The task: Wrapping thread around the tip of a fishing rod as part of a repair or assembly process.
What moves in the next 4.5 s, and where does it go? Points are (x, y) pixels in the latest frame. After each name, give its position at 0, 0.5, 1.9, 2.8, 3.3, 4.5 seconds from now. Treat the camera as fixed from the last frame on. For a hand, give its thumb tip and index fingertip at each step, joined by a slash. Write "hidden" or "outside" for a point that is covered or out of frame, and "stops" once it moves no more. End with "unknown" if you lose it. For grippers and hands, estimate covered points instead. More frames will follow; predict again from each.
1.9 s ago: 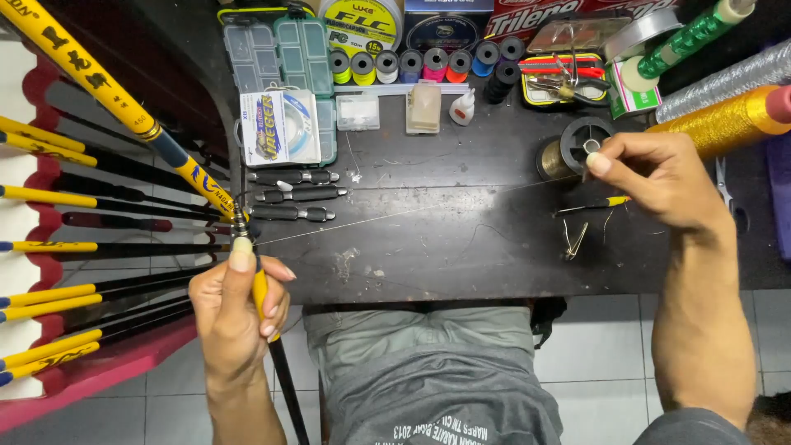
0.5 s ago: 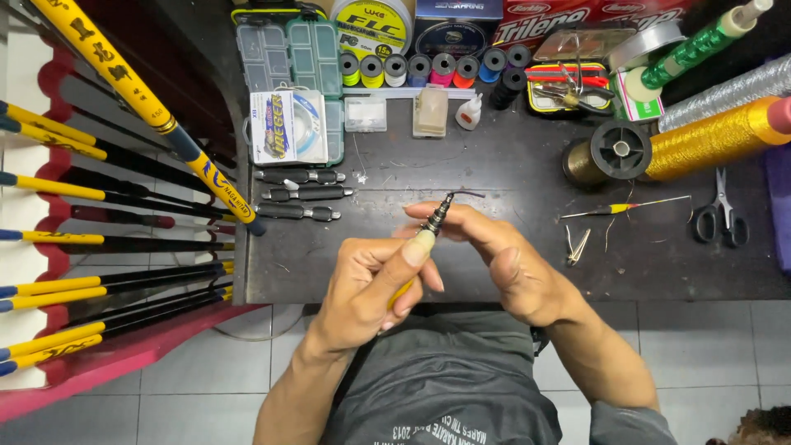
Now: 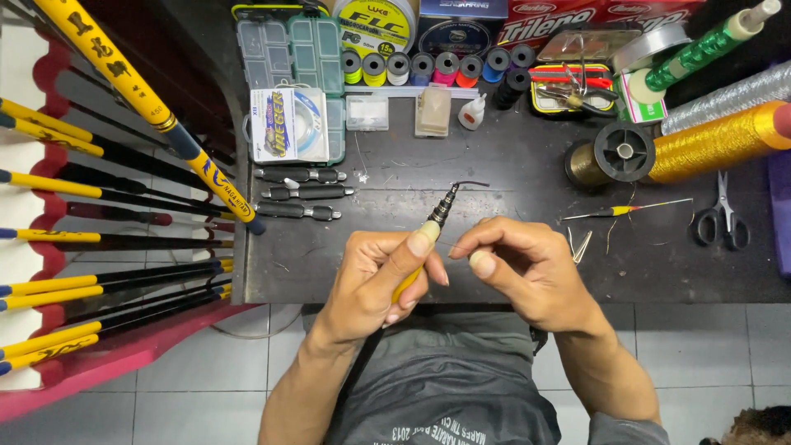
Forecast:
yellow and black telescopic fishing rod: (403, 288) (411, 289) (417, 283) (418, 279) (417, 282) (418, 287)
thin strand of thread: (445, 256) (481, 243) (492, 250) (506, 249) (514, 244) (528, 238)
left hand: (424, 234)/(446, 273) (437, 226)/(459, 272) (445, 225)/(462, 276) (446, 219)/(467, 277) (438, 220)/(467, 274) (458, 250)/(435, 256)
right hand: (470, 253)/(451, 253) (516, 247)/(502, 247) (534, 270)/(532, 267) (573, 263)/(567, 265) (580, 261)/(587, 253) (602, 251)/(607, 249)

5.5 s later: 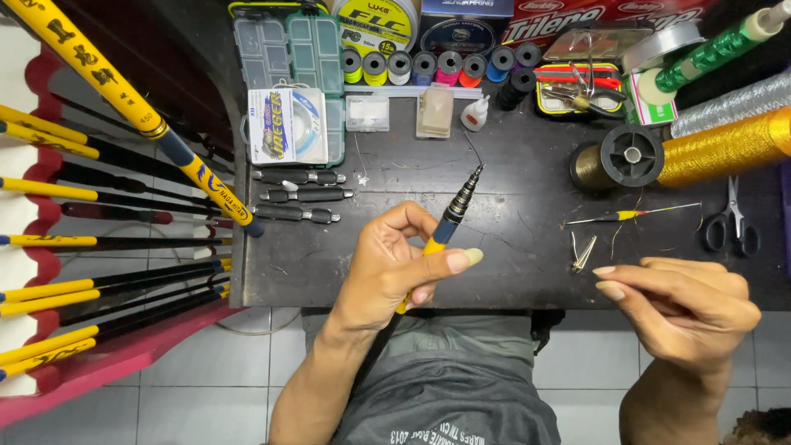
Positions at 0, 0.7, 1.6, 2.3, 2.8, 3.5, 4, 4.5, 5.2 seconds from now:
yellow and black telescopic fishing rod: (408, 294) (422, 295) (434, 300) (438, 289) (433, 292) (438, 293) (434, 297) (390, 299) (394, 299)
thin strand of thread: (525, 247) (534, 245) (541, 247) (543, 246) (538, 245) (540, 245) (537, 244) hidden hidden
left hand: (465, 260)/(430, 244) (461, 251)/(451, 278) (478, 263)/(474, 272) (485, 257)/(475, 225) (479, 256)/(460, 222) (478, 251)/(464, 230) (478, 257)/(473, 235) (419, 249)/(411, 234) (423, 250)/(418, 233)
right hand: (599, 277)/(609, 267) (602, 262)/(611, 258) (598, 264)/(607, 260) (599, 261)/(608, 259) (595, 254)/(601, 252) (594, 253)/(601, 253) (588, 252)/(596, 250) (536, 252)/(527, 202) (494, 245)/(466, 188)

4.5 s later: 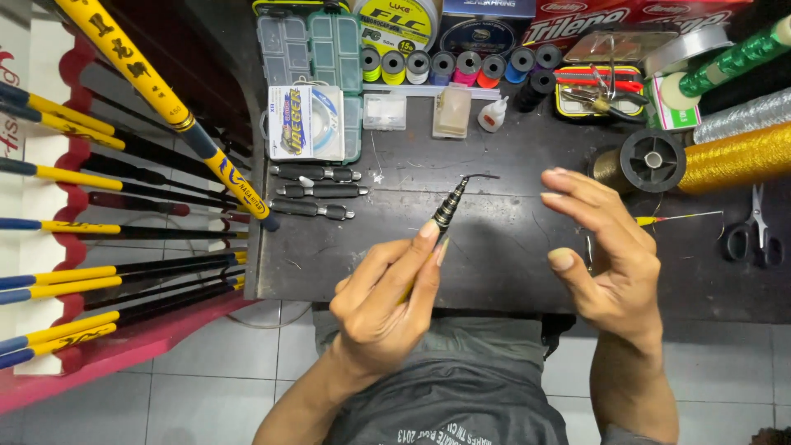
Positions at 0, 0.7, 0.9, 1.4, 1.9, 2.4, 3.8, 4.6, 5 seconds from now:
yellow and black telescopic fishing rod: (407, 294) (411, 294) (393, 295) (340, 303) (326, 303) (387, 302) (428, 294) stops
thin strand of thread: hidden hidden hidden hidden (431, 224) (441, 252) (490, 234) (514, 241) (516, 242)
left hand: (436, 246)/(430, 231) (440, 248)/(437, 230) (423, 251)/(416, 234) (365, 260)/(344, 246) (355, 257)/(330, 242) (416, 248)/(405, 233) (461, 243)/(458, 230) (476, 266)/(462, 237) (479, 265)/(459, 227)
right hand: (554, 253)/(546, 202) (513, 244)/(486, 186) (614, 205)/(548, 145) (603, 167)/(530, 156) (585, 175)/(519, 181) (499, 278)/(457, 281) (531, 224)/(517, 199) (565, 244)/(561, 157) (569, 241)/(565, 154)

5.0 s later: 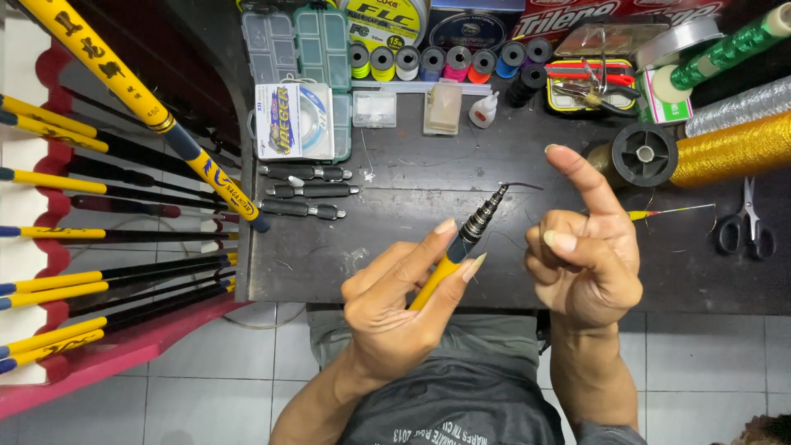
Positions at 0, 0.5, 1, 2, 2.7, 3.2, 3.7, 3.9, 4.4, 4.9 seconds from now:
thin strand of thread: (507, 240) (506, 239) (504, 238) (498, 236) (509, 235) (514, 230) (516, 227) stops
left hand: (469, 264)/(448, 226) (466, 262)/(456, 236) (468, 249)/(462, 234) (470, 252)/(469, 237) (467, 261)/(432, 189) (450, 244)/(464, 228) (466, 244)/(473, 252) (461, 234)/(487, 246) (469, 241)/(483, 249) (476, 244)/(464, 246)
right hand: (560, 238)/(556, 149) (558, 238)/(554, 147) (521, 212)/(491, 191) (536, 241)/(534, 184) (565, 235)/(574, 141) (576, 232)/(584, 141) (575, 228)/(586, 139) (573, 225)/(583, 139) stops

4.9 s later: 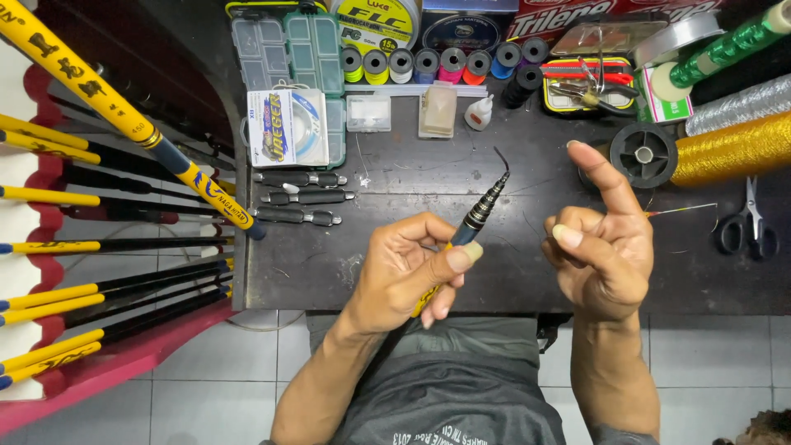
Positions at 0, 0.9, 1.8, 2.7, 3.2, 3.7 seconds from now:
yellow and black telescopic fishing rod: (425, 299) (426, 292) (438, 297) (411, 294) (395, 304) (398, 303)
thin strand of thread: (514, 232) (522, 228) (526, 231) (485, 231) hidden hidden
left hand: (468, 255)/(457, 256) (473, 250)/(456, 240) (480, 251)/(495, 254) (455, 226)/(472, 257) (431, 248)/(443, 280) (435, 265)/(431, 304)
right hand: (564, 230)/(579, 147) (573, 243)/(579, 162) (566, 234)/(573, 163) (506, 252)/(503, 232) (481, 239)/(470, 196) (479, 232)/(482, 230)

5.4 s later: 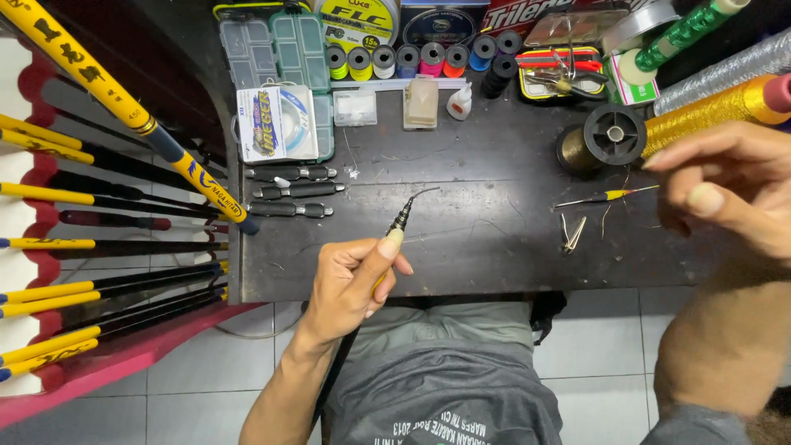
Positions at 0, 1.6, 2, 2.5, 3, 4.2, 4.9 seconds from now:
yellow and black telescopic fishing rod: (372, 289) (351, 275) (379, 281) (360, 288) (371, 283) (325, 279) (371, 276)
thin strand of thread: hidden hidden (466, 237) (452, 195) (413, 220) (449, 185) (429, 227)
left hand: (394, 240)/(406, 279) (362, 218)/(385, 255) (400, 226)/(416, 269) (374, 235)/(397, 273) (386, 227)/(402, 271) (340, 221)/(366, 264) (384, 217)/(413, 252)
right hand: (689, 192)/(661, 160) (731, 343)/(728, 324) (530, 264)/(533, 264) (531, 167)/(523, 146) (596, 98)/(594, 96) (560, 222)/(578, 145) (469, 243)/(461, 241)

